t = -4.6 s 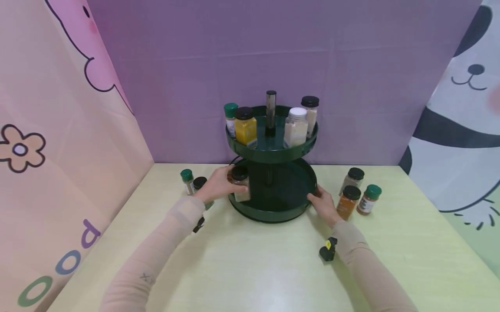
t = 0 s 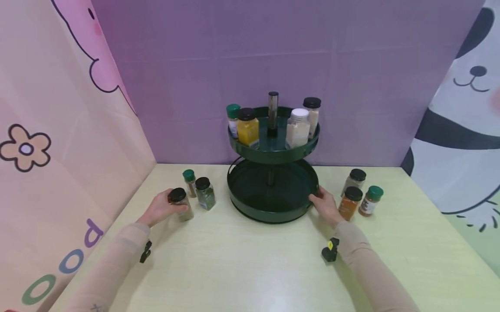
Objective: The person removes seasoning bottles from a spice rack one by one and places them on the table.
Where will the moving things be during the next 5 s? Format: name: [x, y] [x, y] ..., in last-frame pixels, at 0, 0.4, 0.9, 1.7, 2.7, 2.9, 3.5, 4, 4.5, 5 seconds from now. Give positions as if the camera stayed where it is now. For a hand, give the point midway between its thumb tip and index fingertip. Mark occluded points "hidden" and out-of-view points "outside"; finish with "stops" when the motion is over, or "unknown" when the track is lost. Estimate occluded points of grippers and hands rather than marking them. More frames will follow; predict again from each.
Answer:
left hand: [186, 200] [185, 200] [185, 195] [209, 152] [233, 132] stops

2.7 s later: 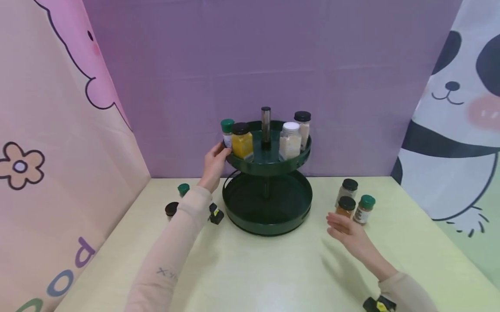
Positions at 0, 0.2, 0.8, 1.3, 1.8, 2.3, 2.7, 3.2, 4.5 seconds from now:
right hand: [328, 218] [329, 212] [330, 142] [315, 120] [302, 126] stops

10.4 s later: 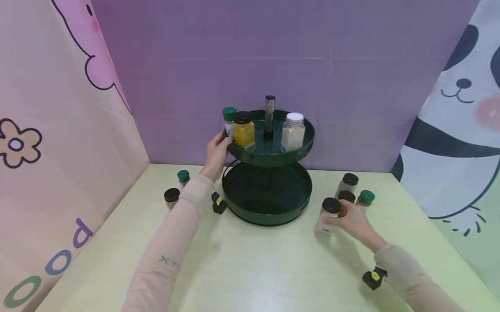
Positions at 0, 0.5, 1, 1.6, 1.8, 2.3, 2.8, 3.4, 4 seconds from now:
right hand: [328, 213] [329, 214] [331, 214] [332, 213] [335, 207] [336, 174] [323, 145] [305, 128] unknown

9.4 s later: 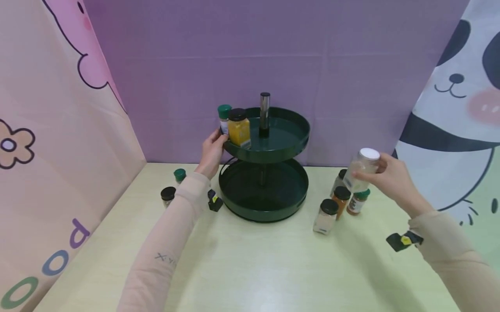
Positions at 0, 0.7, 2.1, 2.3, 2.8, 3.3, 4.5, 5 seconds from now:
white-lidded jar of white seasoning: [362, 170] [370, 193] [360, 219] [360, 220] [361, 222] stops
left hand: [225, 131] [224, 130] [225, 130] [225, 129] [225, 130] [224, 130] [218, 148] [219, 157]
right hand: [360, 165] [368, 186] [360, 214] [360, 215] [361, 216] [361, 216] [332, 147] [314, 123]

